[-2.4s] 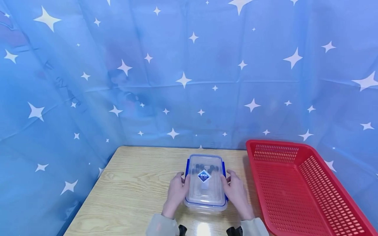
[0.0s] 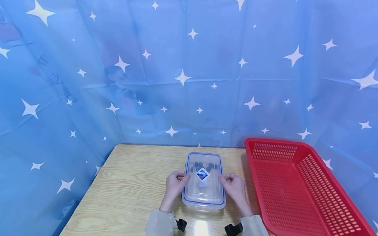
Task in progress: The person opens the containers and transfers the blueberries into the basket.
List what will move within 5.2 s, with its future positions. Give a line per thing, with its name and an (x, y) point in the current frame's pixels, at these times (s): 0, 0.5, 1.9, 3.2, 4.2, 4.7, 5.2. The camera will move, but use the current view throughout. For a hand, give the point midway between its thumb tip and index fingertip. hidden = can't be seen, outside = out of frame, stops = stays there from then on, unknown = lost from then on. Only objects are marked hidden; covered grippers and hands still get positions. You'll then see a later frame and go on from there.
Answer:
clear plastic lid with blue trim: (203, 178) (203, 178) (190, 174) (143, 191) (141, 204) stops
left hand: (192, 177) (192, 176) (178, 173) (130, 189) (129, 201) stops
right hand: (226, 178) (225, 178) (213, 175) (167, 193) (163, 211) stops

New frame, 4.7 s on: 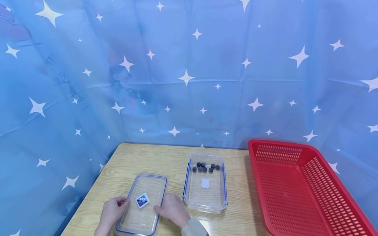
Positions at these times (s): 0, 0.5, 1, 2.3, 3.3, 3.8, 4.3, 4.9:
left hand: (132, 202) (131, 201) (141, 187) (176, 172) (192, 175) stops
right hand: (164, 211) (163, 211) (172, 187) (203, 159) (207, 161) (206, 162) (207, 167) (209, 170)

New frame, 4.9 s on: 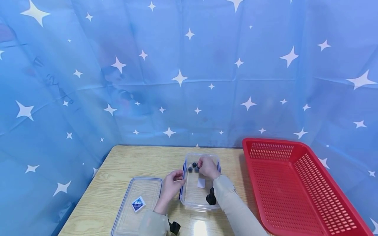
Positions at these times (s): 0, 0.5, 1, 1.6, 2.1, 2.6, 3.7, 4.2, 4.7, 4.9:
blueberry: hidden hidden (199, 169) (201, 154) (208, 145) (219, 143) (255, 142) (262, 150) (264, 156) (264, 158)
right hand: (205, 169) (204, 169) (204, 165) (205, 154) (212, 146) (224, 142) (260, 141) (267, 149) (269, 156) (268, 158)

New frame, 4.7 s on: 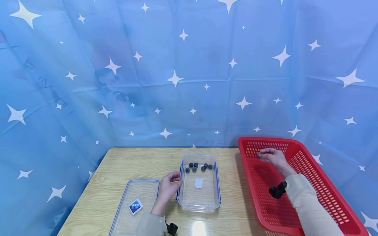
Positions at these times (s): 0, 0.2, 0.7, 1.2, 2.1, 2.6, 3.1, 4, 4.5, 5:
blueberry: (259, 155) (259, 157) (249, 164) stops
right hand: (264, 154) (264, 156) (261, 151) (252, 143) (228, 141) (216, 145) (207, 149) (199, 157) (198, 161) (198, 164)

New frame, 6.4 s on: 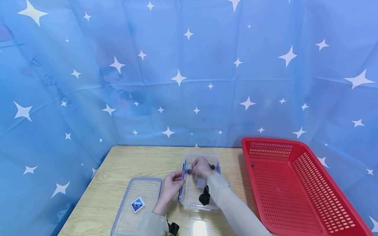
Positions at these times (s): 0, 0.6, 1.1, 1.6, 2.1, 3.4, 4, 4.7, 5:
blueberry: (194, 171) (193, 170) (195, 160) (203, 151) (215, 144) (259, 146) (262, 158) (261, 164) (261, 164)
right hand: (198, 170) (198, 170) (199, 161) (208, 151) (219, 143) (263, 147) (266, 157) (268, 155) (262, 149)

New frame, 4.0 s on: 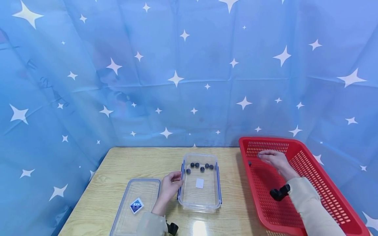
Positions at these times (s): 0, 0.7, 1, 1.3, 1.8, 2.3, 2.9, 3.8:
right hand: (263, 155) (265, 154) (259, 148) (251, 144) (237, 141) (218, 142) (199, 153) (194, 167)

